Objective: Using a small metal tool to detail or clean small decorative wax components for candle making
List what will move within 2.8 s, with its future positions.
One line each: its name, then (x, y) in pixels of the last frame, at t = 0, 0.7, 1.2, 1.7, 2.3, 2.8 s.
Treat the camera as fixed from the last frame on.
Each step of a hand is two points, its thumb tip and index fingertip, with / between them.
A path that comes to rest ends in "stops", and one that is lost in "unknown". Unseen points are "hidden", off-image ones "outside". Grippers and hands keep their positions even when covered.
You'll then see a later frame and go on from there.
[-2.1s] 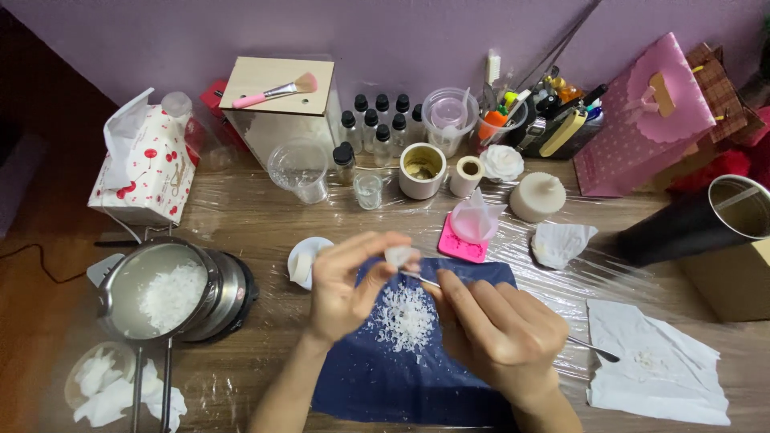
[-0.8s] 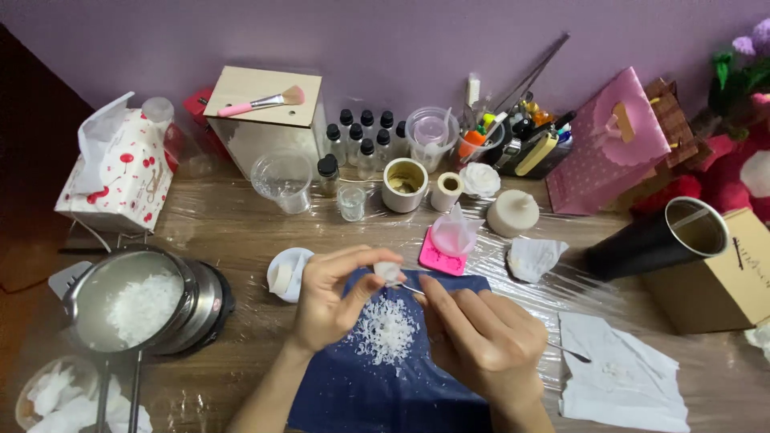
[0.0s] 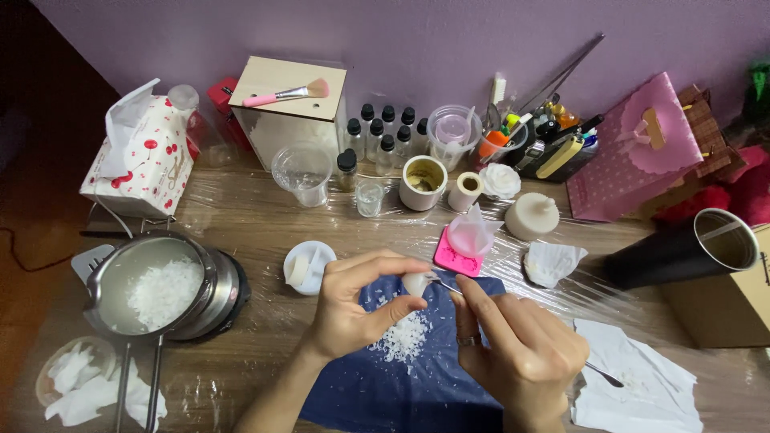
slim metal sculpting tool: (455, 291) (458, 290) (456, 295) (451, 291) (432, 292) (446, 288)
left hand: (428, 303)/(426, 269) (423, 301)/(423, 265) (422, 303)/(421, 268) (427, 303)/(430, 272) (409, 281)/(422, 285) (424, 301)/(430, 298)
right hand: (462, 288)/(462, 278) (469, 288)/(467, 275) (470, 295)/(465, 278) (458, 288)/(457, 277) (441, 297)/(436, 277) (456, 290)/(454, 286)

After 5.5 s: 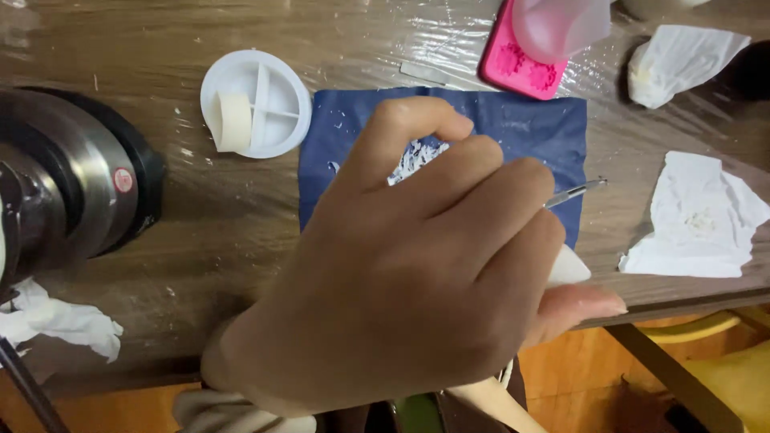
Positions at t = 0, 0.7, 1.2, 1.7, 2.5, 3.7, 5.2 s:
slim metal sculpting tool: (561, 197) (546, 191) (549, 205) (532, 194) hidden outside (735, 284)
small white wax piece: (565, 267) (552, 256) (542, 261) (531, 251) (644, 359) (647, 317) (599, 213)
left hand: (643, 287)/(495, 266) (620, 269)/(487, 255) (610, 287)/(466, 263) (596, 270)/(468, 250) outside/(591, 319) (668, 355)/(692, 270) (600, 252)/(641, 165)

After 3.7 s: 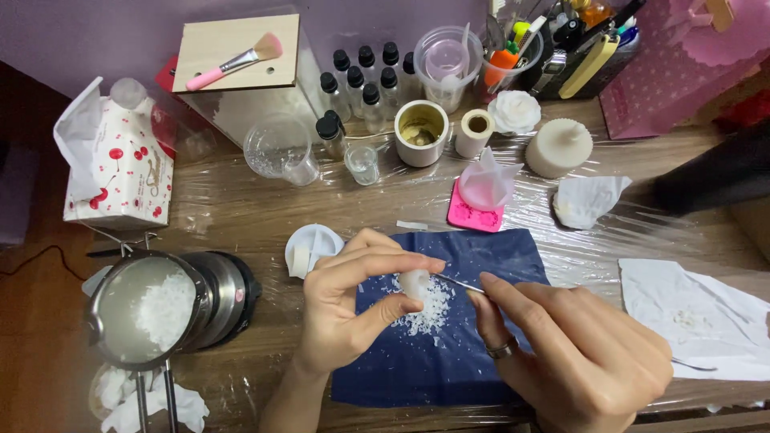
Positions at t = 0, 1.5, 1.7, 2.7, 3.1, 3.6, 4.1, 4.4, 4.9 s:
slim metal sculpting tool: (473, 287) (456, 272) (452, 268) (593, 337) (545, 337) (454, 277) (403, 263) (378, 252) (380, 265)
small white wax piece: (415, 283) (407, 253) (405, 260) (402, 263) (401, 275) (322, 223) (322, 245) (302, 237) (303, 259)
left hand: (428, 299)/(429, 265) (400, 263)/(429, 237) (394, 262)/(430, 245) (409, 285)/(411, 243) (419, 296)/(413, 257) (323, 244)/(337, 196) (324, 269)/(345, 212) (294, 251)/(324, 213) (291, 271)/(329, 233)
right hand: (484, 280)/(486, 280) (463, 274)/(470, 268) (465, 272)/(468, 260) (697, 376)/(685, 389) (649, 401)/(650, 377) (503, 288)/(482, 282) (445, 275)/(420, 251) (439, 274)/(389, 247) (430, 293)/(383, 265)

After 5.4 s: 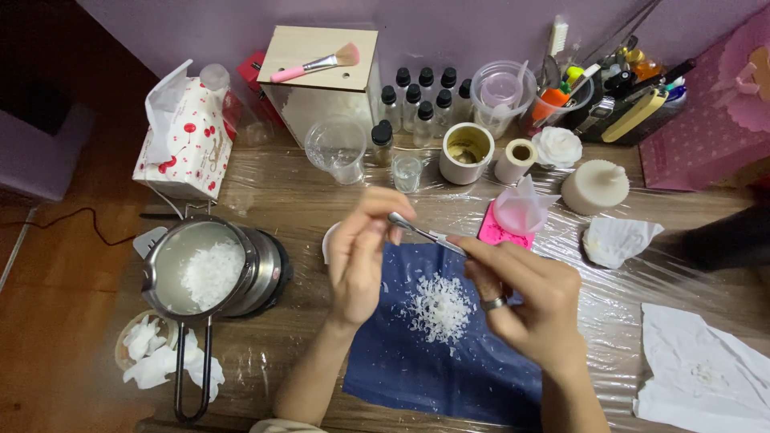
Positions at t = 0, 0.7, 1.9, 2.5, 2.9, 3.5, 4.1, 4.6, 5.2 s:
slim metal sculpting tool: (450, 245) (439, 250) hidden hidden hidden (481, 306) (473, 291) (449, 271) (442, 292)
small white wax piece: hidden hidden hidden hidden hidden (412, 273) (424, 266) (399, 257) (384, 268)
left hand: (383, 225)/(408, 220) (392, 231)/(413, 243) (450, 280)/(439, 292) (469, 283)/(441, 290) (439, 262)/(463, 230) (407, 307)/(453, 262) (451, 302)/(448, 256) (402, 271)/(423, 241) (409, 293)/(423, 280)
right hand: (474, 263)/(455, 243) (467, 254)/(451, 244) (511, 362)/(510, 373) unknown

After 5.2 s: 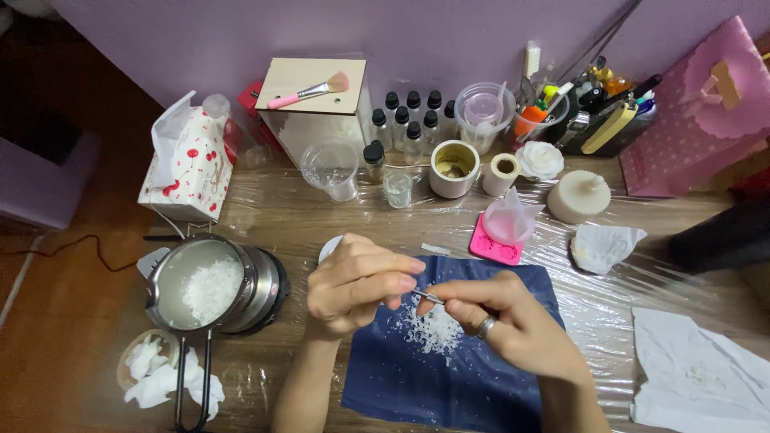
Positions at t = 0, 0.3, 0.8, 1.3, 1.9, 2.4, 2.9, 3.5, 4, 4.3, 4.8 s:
slim metal sculpting tool: (433, 298) (432, 315) (459, 286) (460, 278) (560, 271) (692, 286) (693, 256) (412, 302) (452, 287) (464, 298) (450, 286)
small white wax piece: (376, 274) (369, 279) (384, 266) (374, 270) hidden hidden hidden hidden (415, 264) (419, 275) (419, 265)
left hand: (398, 296)/(413, 285) (377, 283)/(384, 277) (406, 291)/(412, 275) (405, 259)/(405, 266) (435, 319)/(426, 314) (439, 318)/(426, 319) (446, 304)/(431, 307) (437, 266)/(426, 273) (450, 309)/(429, 275) (463, 314)/(432, 282) (453, 290)/(431, 271)
right hand: (445, 305)/(423, 313) (447, 316)/(419, 334) (477, 295)/(451, 295) (479, 294)/(461, 279) (551, 275)/(553, 279) (690, 289)/(665, 269) (687, 259)/(718, 250) (435, 313)/(427, 297) (472, 302)/(462, 285) (476, 308)/(475, 300) (476, 310)/(466, 296)

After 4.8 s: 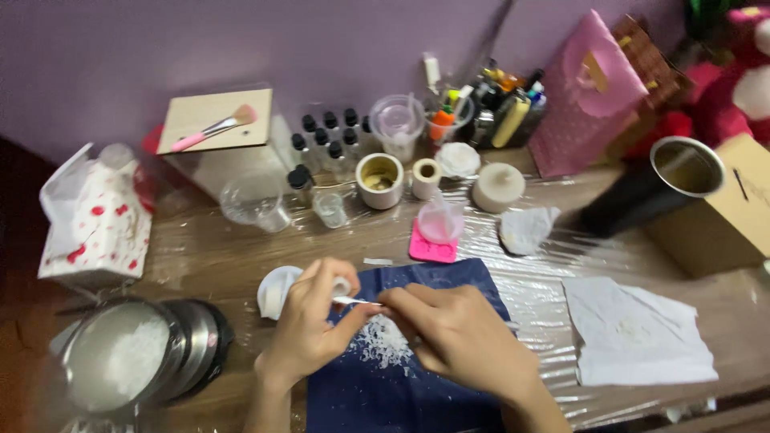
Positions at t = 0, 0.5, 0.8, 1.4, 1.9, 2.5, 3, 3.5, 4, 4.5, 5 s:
slim metal sculpting tool: (371, 303) (368, 308) (367, 312) (369, 314) (371, 321) (375, 320) (380, 312) (369, 310) (509, 298) (397, 302) (404, 310)
small white wax piece: (340, 287) (336, 299) (338, 306) (338, 302) (338, 306) (341, 316) (341, 308) (345, 307) (352, 320) (329, 294) (319, 294)
left hand: (377, 305)/(354, 291) (371, 312)/(347, 304) (370, 315)/(350, 312) (381, 318)/(354, 302) (379, 332)/(349, 304) (380, 334)/(349, 308) (378, 317)/(345, 307) (383, 313)/(345, 313) (387, 314)/(345, 326) (348, 322)/(344, 309) (367, 301)/(346, 299)
right hand: (398, 321)/(386, 309) (398, 315)/(387, 311) (396, 317)/(382, 310) (398, 317)/(373, 311) (384, 325)/(369, 322) (393, 321)/(372, 318) (406, 311)/(383, 303) (412, 306)/(389, 298) (416, 308)/(393, 303) (414, 306)/(398, 290) (423, 320)/(410, 299)

